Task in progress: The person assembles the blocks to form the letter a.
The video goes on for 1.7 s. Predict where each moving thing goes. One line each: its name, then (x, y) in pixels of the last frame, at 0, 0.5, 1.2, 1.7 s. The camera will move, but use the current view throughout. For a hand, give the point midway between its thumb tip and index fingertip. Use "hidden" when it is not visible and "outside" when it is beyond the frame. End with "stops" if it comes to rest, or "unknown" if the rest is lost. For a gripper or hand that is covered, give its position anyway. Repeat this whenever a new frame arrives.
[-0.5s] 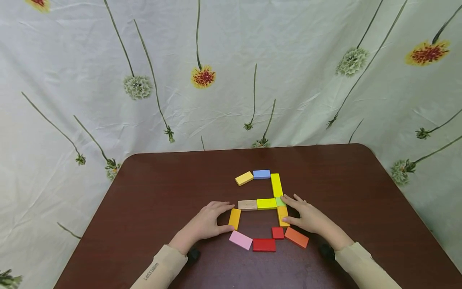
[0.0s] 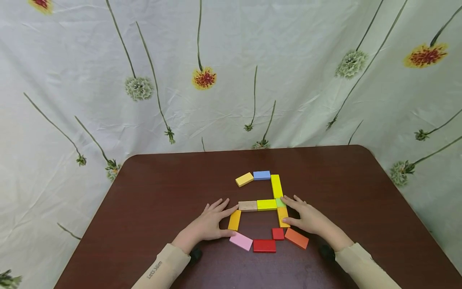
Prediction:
right hand: (273, 210) (276, 217) stops

